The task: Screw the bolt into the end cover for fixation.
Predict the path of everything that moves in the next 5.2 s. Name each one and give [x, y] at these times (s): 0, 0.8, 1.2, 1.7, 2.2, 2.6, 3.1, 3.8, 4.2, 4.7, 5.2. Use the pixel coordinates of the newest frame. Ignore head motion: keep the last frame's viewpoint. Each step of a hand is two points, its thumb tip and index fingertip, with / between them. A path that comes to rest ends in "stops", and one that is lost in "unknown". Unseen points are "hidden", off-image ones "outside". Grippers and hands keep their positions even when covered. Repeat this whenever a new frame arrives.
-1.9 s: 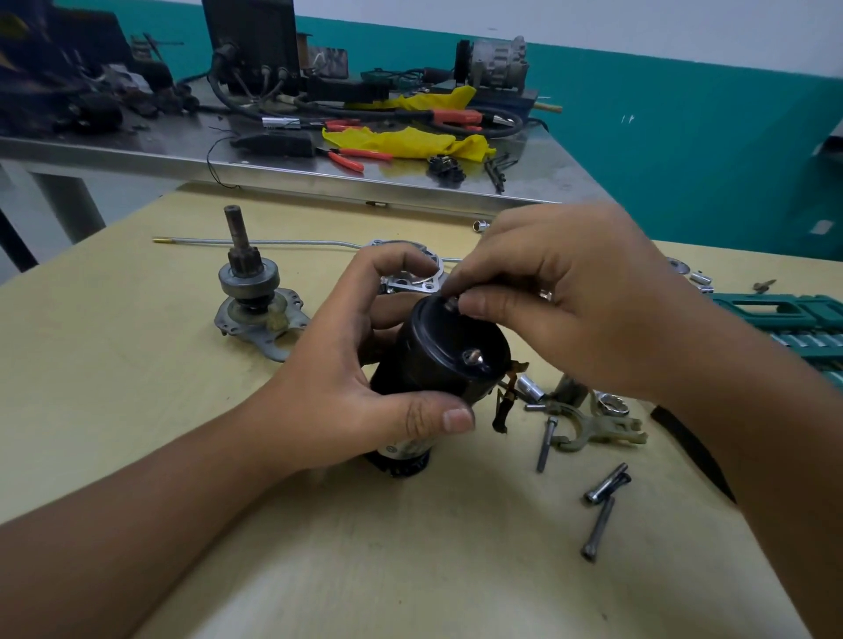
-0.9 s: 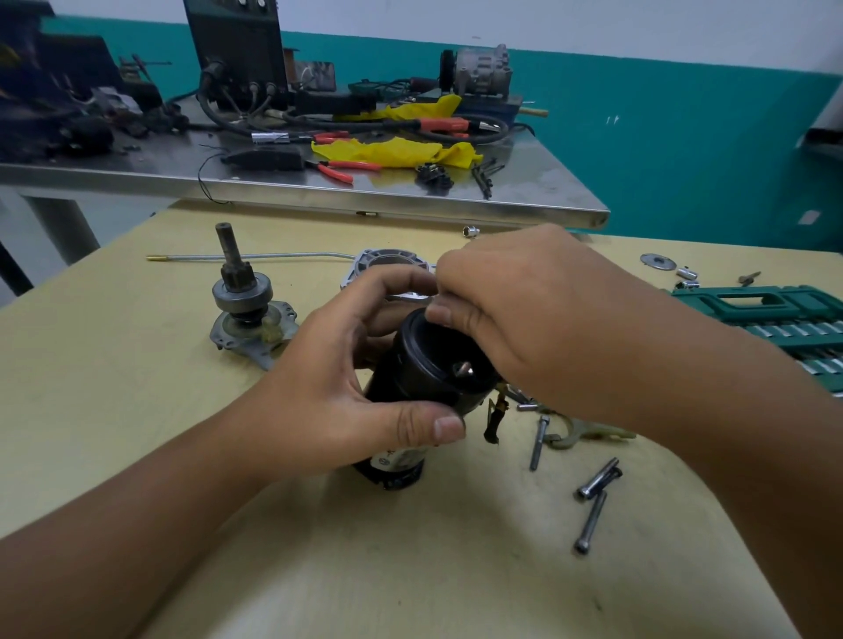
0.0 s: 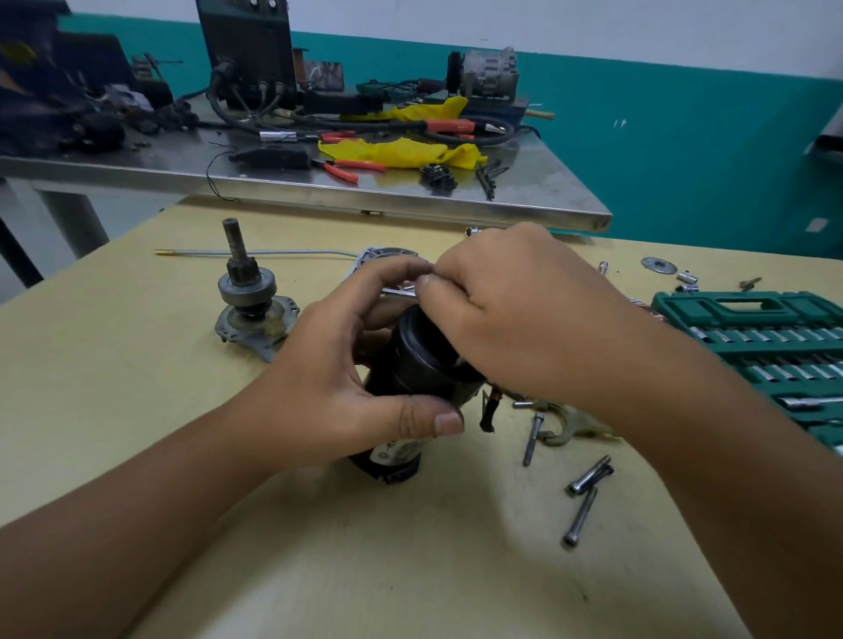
black cylindrical motor housing: [415, 389] [431, 384] [426, 384] [420, 387] [423, 383] [413, 392] [406, 406] [355, 392] [310, 378] hidden [350, 389]
left hand: [458, 408]/[440, 264] [465, 414]/[447, 272] [474, 420]/[445, 272] [475, 417]/[441, 262] [527, 428]/[448, 240] [516, 426]/[436, 249] [498, 426]/[439, 254] [422, 380]/[404, 269] [358, 290]/[369, 284] [377, 285]/[413, 300] [437, 454]/[439, 331]
right hand: [417, 270]/[467, 316] [415, 272]/[462, 311] [425, 292]/[464, 320] [408, 287]/[462, 321] [429, 282]/[477, 316] [440, 289]/[484, 332] [433, 298]/[471, 324] [461, 237]/[436, 308] [436, 307]/[409, 338] [452, 340]/[466, 296] [429, 373]/[436, 335]

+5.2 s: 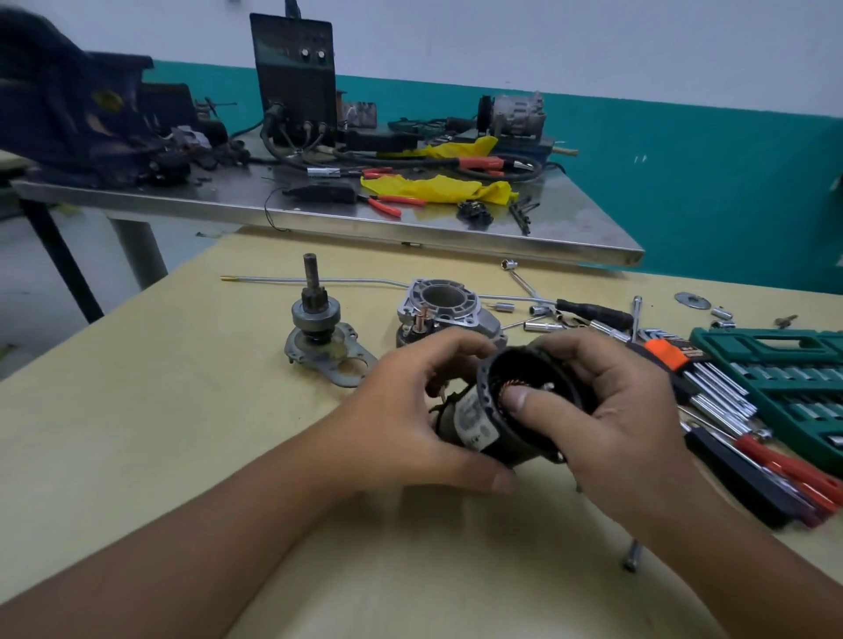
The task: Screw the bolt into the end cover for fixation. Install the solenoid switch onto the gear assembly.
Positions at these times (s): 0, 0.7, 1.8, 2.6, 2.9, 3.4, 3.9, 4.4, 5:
black cylindrical motor housing: [501, 411] [263, 387] [236, 300] [282, 346] stops
black solenoid switch: [414, 335] [414, 335] [425, 383] [542, 393] [536, 418] [535, 420] [542, 420] [538, 424] [533, 427]
metal gear plate with shaft: [324, 353] [324, 353] [324, 353] [381, 360] [414, 371] [421, 376] [473, 381] [481, 392] [487, 397]
pinion gear with clutch: [316, 314] [316, 314] [316, 314] [366, 311] [389, 332] [393, 345] [425, 348] [436, 356] [445, 360]
left hand: [507, 475]/[504, 361] [251, 429]/[336, 362] [291, 302]/[242, 246] [379, 305]/[352, 293] [424, 346]/[393, 327] [422, 409]/[416, 323] [460, 410]/[450, 309] [471, 422]/[465, 313] [485, 433]/[478, 315]
right hand: [506, 400]/[513, 365] [428, 270]/[461, 308] [392, 414]/[422, 366] [550, 394]/[498, 369] [490, 471]/[522, 394] [487, 476]/[521, 388] [490, 467]/[533, 362] [491, 466]/[524, 363] [493, 467]/[523, 364]

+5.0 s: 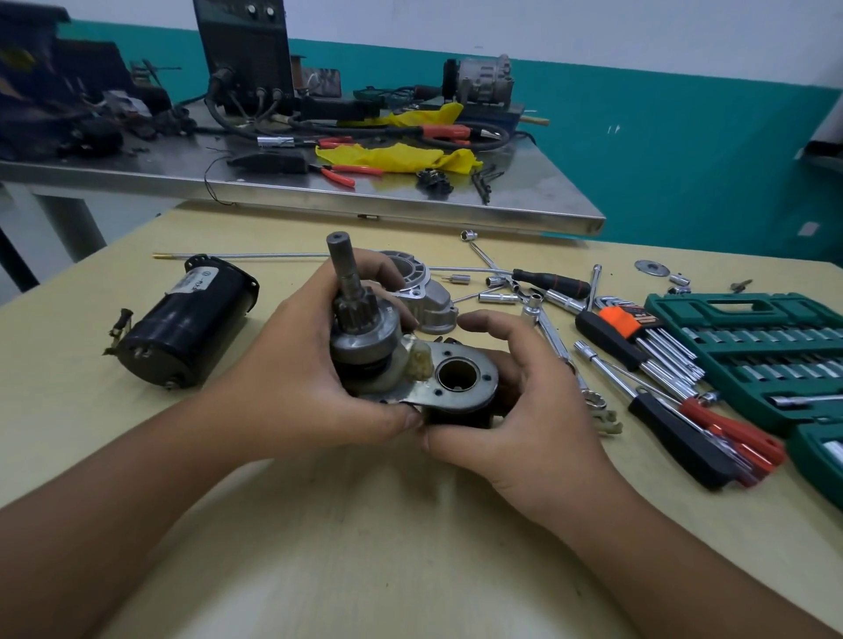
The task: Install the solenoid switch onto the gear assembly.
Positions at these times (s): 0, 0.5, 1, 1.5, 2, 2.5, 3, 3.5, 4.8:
black solenoid switch: [461, 399] [451, 401] [449, 403] [452, 405] [477, 382] [450, 378] [419, 380] [427, 385] [429, 389]
metal gear plate with shaft: [399, 369] [390, 370] [385, 370] [391, 364] [406, 321] [387, 313] [376, 318] [385, 322] [382, 325]
pinion gear with clutch: [364, 331] [357, 327] [357, 325] [361, 324] [390, 260] [375, 265] [367, 274] [380, 278] [377, 279]
beige plastic shift fork: [606, 422] [606, 422] [606, 422] [606, 422] [606, 422] [606, 422] [606, 422] hidden [570, 442]
long silver bolt: hidden hidden hidden hidden hidden hidden [585, 476] hidden [545, 453]
left hand: [414, 408]/[401, 281] [397, 414]/[396, 287] [413, 380]/[394, 293] [410, 391]/[390, 288] [447, 359]/[486, 348] [412, 362]/[450, 338] [404, 367]/[418, 345] [403, 363]/[425, 347] [418, 375]/[430, 353]
right hand: [426, 443]/[454, 334] [413, 459]/[436, 350] [408, 456]/[442, 337] [405, 433]/[457, 381] [424, 401]/[499, 358] [396, 414]/[458, 343] [574, 436]/[578, 424] [528, 477]/[533, 469] [547, 473]/[545, 446]

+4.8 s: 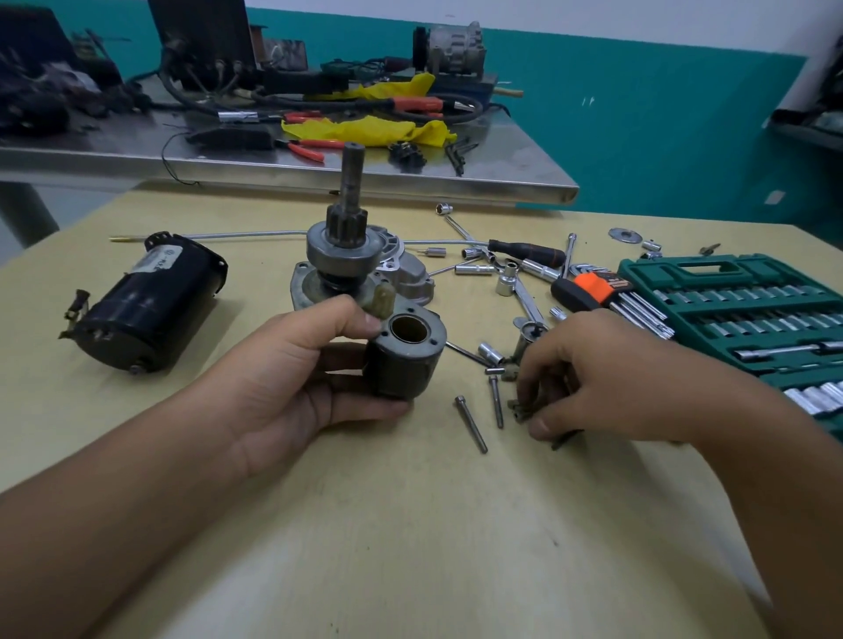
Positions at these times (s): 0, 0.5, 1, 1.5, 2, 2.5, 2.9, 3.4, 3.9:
black solenoid switch: [403, 357] [403, 357] [402, 357] [402, 357] [342, 321] [337, 315] [341, 318] stops
metal gear plate with shaft: [350, 292] [350, 292] [350, 291] [350, 293] [288, 258] [280, 257] [288, 259] stops
pinion gear with clutch: [344, 246] [344, 246] [342, 247] [342, 246] [287, 219] [279, 216] [290, 215] stops
beige plastic shift fork: [543, 399] [556, 397] [560, 357] [661, 443] stops
long silver bolt: [497, 401] [497, 401] [497, 401] [497, 401] [497, 401] [497, 401] [497, 401] [450, 436] [410, 432]
long silver bolt: [522, 415] [541, 425] stops
long silver bolt: [470, 424] [470, 424] [470, 424] [470, 424] [470, 424] [470, 424] [470, 424] [469, 454] [444, 455]
black L-shaped hex key: [465, 354] [465, 354] [465, 354] [465, 354] [465, 354] [429, 351] [442, 354] [422, 387] [410, 376]
left hand: [391, 343]/[404, 322] [391, 344]/[407, 324] [379, 335]/[400, 319] [376, 337]/[399, 319] [318, 298]/[326, 282] [318, 292]/[327, 283] [324, 293]/[332, 280] stops
right hand: [524, 434]/[521, 409] [549, 422]/[551, 392] [562, 361]/[568, 364] [588, 334]/[587, 326] [429, 313]/[435, 299] [419, 349]/[422, 338] [449, 320]/[447, 311] [400, 340]/[400, 335] [428, 526]/[418, 433]

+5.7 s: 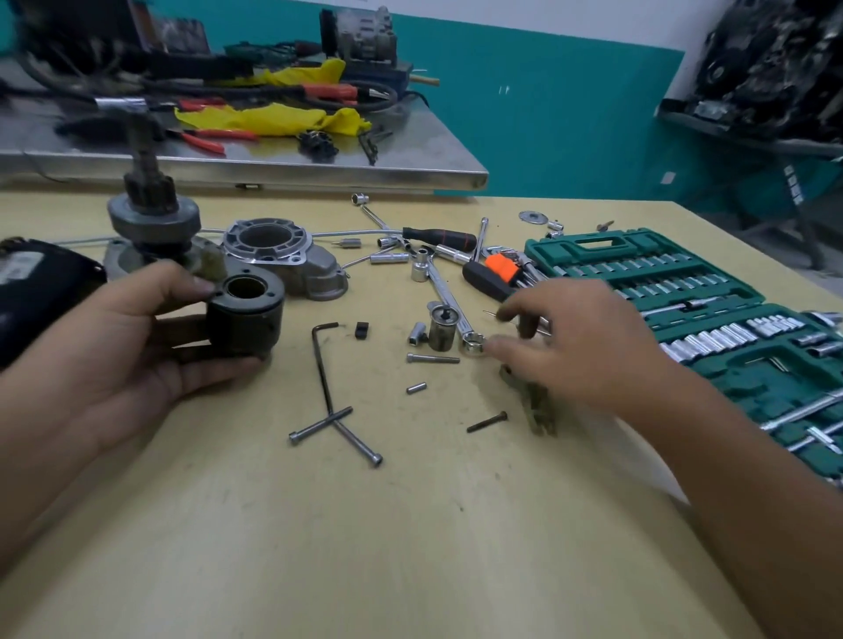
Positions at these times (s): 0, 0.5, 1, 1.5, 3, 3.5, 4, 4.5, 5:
black solenoid switch: [245, 316] [252, 323] [254, 335] [216, 326] [255, 338] [207, 379] [153, 426] stops
metal gear plate with shaft: [165, 260] [166, 269] [181, 266] [143, 247] [307, 308] [304, 291] [184, 249] [242, 326] [271, 336]
pinion gear with clutch: [154, 215] [139, 226] [154, 221] [129, 202] [364, 342] [344, 357] [447, 392] stops
metal solenoid plunger: [443, 328] [443, 328] [441, 326] [479, 289] hidden [454, 330] [461, 330] [468, 331] [476, 331]
left hand: [188, 286]/[217, 282] [214, 302]/[233, 277] [226, 310]/[253, 289] [188, 306]/[213, 286] [301, 342]/[287, 311] [284, 282]/[273, 300] [117, 183]/[140, 224] [212, 263]/[208, 294] [219, 324]/[237, 340]
right hand: [483, 335]/[496, 314] [473, 337]/[477, 326] [433, 358]/[436, 358] [477, 282]/[472, 269] [422, 332]/[423, 323] [413, 338]/[418, 324] [440, 345]/[429, 340] [446, 348]/[436, 343] [488, 258]/[475, 269]

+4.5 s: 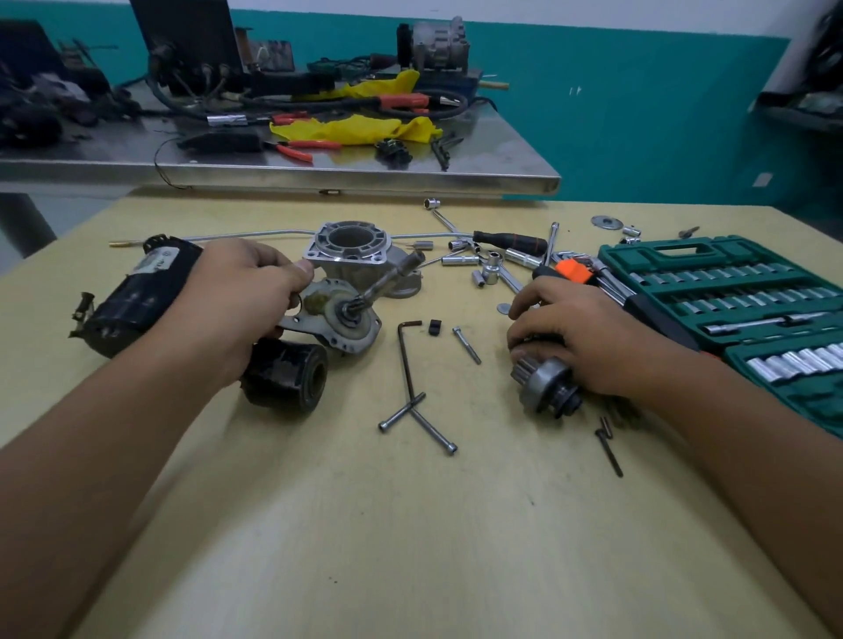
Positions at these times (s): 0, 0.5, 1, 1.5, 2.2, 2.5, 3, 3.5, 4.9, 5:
metal gear plate with shaft: [337, 316] [360, 327] [354, 327] [357, 329] [362, 332] [344, 328] [354, 338] [357, 333] [381, 341] [374, 337]
pinion gear with clutch: [547, 386] [547, 386] [491, 339] [383, 200] [377, 198] [367, 264] [378, 275] [361, 224] [368, 274] [365, 274]
left hand: [311, 260]/[307, 287] [312, 314]/[329, 329] [369, 335]/[381, 271] [363, 328]/[386, 282] [362, 322]/[381, 285] [353, 352]/[360, 286] [337, 354]/[343, 313] [386, 255]/[369, 195] [353, 318]/[369, 301] [337, 306]/[326, 289]
right hand: [517, 349]/[507, 344] [570, 262]/[554, 272] [494, 289]/[493, 311] [329, 183]/[354, 187] [320, 195]/[345, 187] [286, 198]/[317, 209] [422, 241]/[420, 235] [410, 318]/[391, 276] [438, 293]/[430, 293] [445, 282]/[434, 285]

